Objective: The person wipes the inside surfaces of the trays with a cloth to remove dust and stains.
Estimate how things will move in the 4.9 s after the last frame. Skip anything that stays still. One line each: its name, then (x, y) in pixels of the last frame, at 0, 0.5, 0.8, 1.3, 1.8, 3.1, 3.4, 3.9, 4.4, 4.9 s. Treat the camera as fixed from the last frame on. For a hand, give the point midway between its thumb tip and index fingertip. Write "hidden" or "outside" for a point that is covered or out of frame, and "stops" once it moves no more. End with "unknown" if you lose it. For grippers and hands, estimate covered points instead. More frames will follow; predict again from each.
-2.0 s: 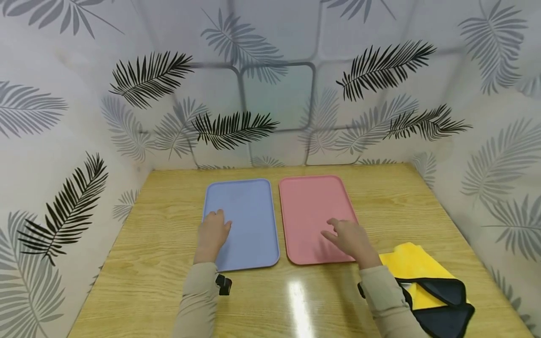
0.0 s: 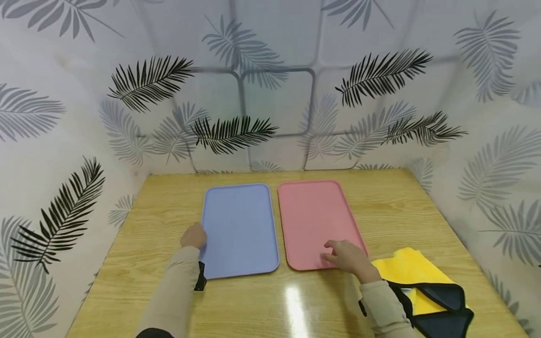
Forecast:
blue plastic tray: (239, 231) (239, 231) (239, 231) (239, 230) (242, 229) (279, 229) (280, 229) (279, 229) (281, 228) (284, 230)
right hand: (320, 245) (321, 246) (321, 247) (322, 248) (321, 250) (337, 254) (355, 245) (393, 240) (400, 250) (390, 248)

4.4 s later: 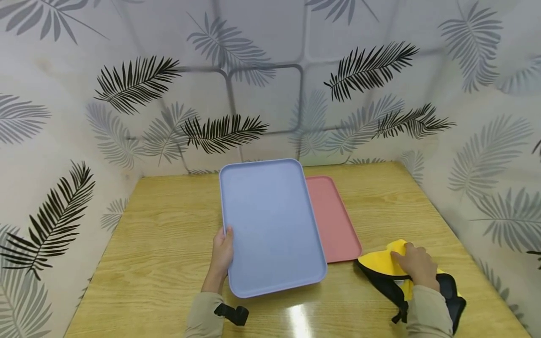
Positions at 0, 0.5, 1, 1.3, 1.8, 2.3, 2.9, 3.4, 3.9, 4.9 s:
blue plastic tray: (270, 225) (273, 228) (274, 229) (275, 230) (275, 230) (276, 230) (286, 231) (286, 233) (290, 236) (305, 240)
yellow and black cloth: (410, 281) (411, 281) (411, 281) (409, 281) (400, 273) (381, 237) (340, 227) (315, 223) (299, 224) (297, 212)
left hand: (237, 219) (240, 220) (240, 221) (241, 222) (240, 222) (241, 222) (249, 221) (248, 221) (251, 222) (269, 224)
right hand: (392, 243) (383, 242) (392, 240) (388, 247) (389, 236) (388, 212) (340, 195) (302, 189) (281, 192) (270, 187)

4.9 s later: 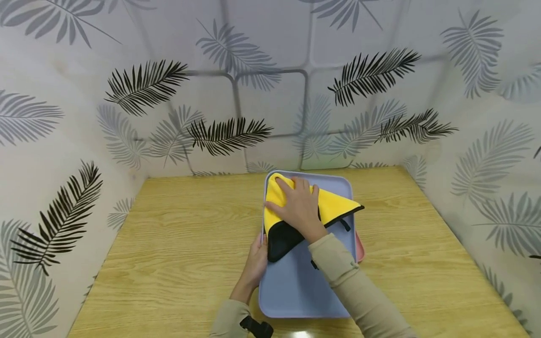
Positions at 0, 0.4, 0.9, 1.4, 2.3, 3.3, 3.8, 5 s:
yellow and black cloth: (300, 212) (302, 214) (302, 215) (303, 213) (312, 214) (334, 212) (319, 214) (296, 215)
right hand: (274, 188) (278, 187) (281, 183) (282, 183) (299, 181) (322, 179) (307, 181) (277, 185)

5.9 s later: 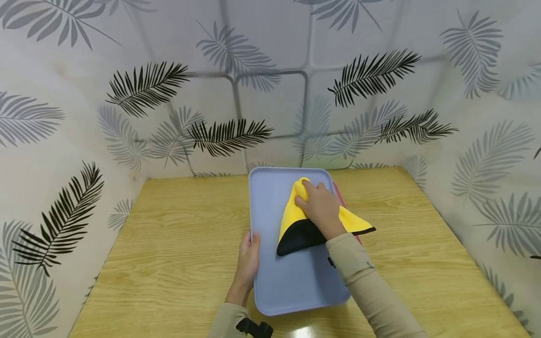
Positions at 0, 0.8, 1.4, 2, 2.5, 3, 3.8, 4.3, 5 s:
yellow and black cloth: (314, 220) (328, 222) (298, 223) (289, 229) (296, 227) (317, 226) (328, 227) (316, 228) (291, 231)
right hand: (299, 188) (314, 189) (283, 191) (266, 199) (276, 196) (298, 194) (312, 194) (300, 195) (273, 198)

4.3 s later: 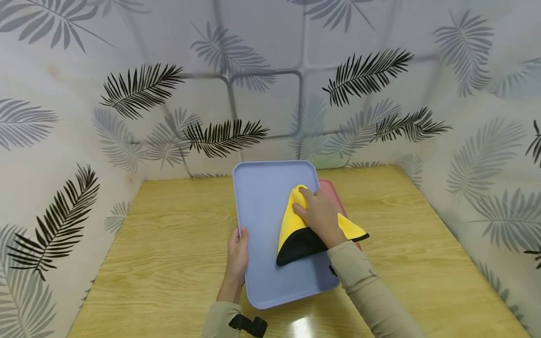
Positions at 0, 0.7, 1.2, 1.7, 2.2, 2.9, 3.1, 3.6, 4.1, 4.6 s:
blue plastic tray: (284, 232) (292, 234) (297, 238) (288, 235) (282, 233) (278, 232) (280, 231) (284, 232) stops
yellow and black cloth: (312, 227) (287, 231) (286, 233) (296, 234) (317, 231) (319, 235) (311, 235) (288, 241) (277, 246) (283, 243)
left hand: (250, 218) (260, 221) (263, 222) (254, 220) (248, 219) (245, 219) (246, 218) (251, 220) (251, 220) (246, 219)
right hand: (296, 195) (269, 198) (265, 201) (277, 201) (296, 199) (299, 202) (292, 204) (268, 208) (254, 214) (261, 212)

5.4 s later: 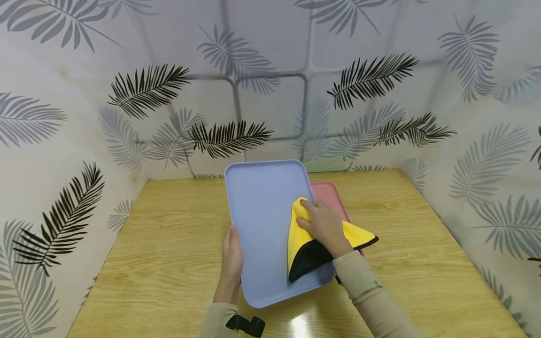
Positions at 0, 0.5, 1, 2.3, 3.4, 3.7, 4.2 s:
yellow and black cloth: (320, 239) (323, 240) (305, 243) (282, 250) (320, 250) (315, 252) (289, 258)
right hand: (298, 207) (302, 207) (284, 211) (262, 217) (301, 216) (295, 218) (269, 225)

